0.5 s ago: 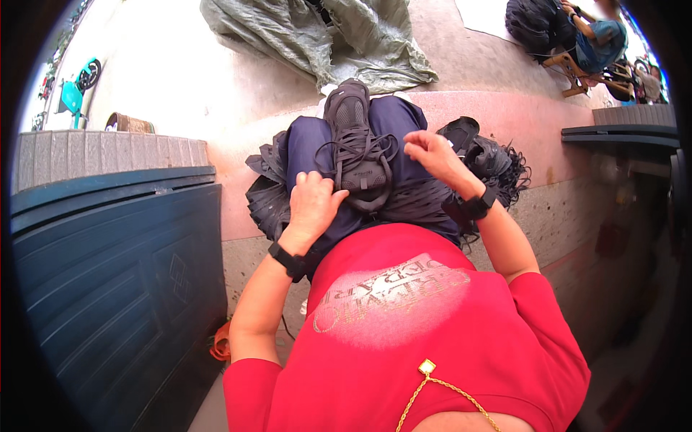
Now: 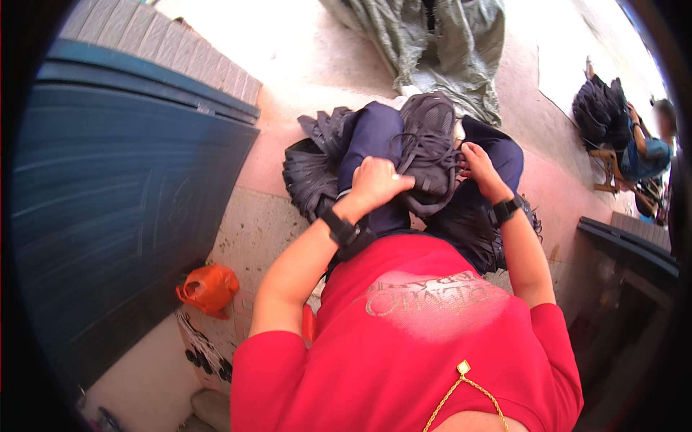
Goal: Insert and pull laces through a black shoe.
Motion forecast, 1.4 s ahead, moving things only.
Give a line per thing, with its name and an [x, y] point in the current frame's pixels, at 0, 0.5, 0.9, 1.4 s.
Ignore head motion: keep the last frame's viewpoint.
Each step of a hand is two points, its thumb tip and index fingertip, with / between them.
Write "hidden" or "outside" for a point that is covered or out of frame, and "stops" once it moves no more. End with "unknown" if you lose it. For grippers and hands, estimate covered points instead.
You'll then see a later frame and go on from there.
bundle of black shoe uppers tied with a string: [428, 153] [374, 105] [279, 59] [213, 249]
left hand: [405, 182]/[390, 183] [300, 59]/[294, 66] [157, 39]/[156, 51] [116, 256]/[120, 269]
right hand: [459, 145]/[455, 146] [432, 119]/[425, 123] [451, 137]/[448, 140] [447, 125]/[445, 129]

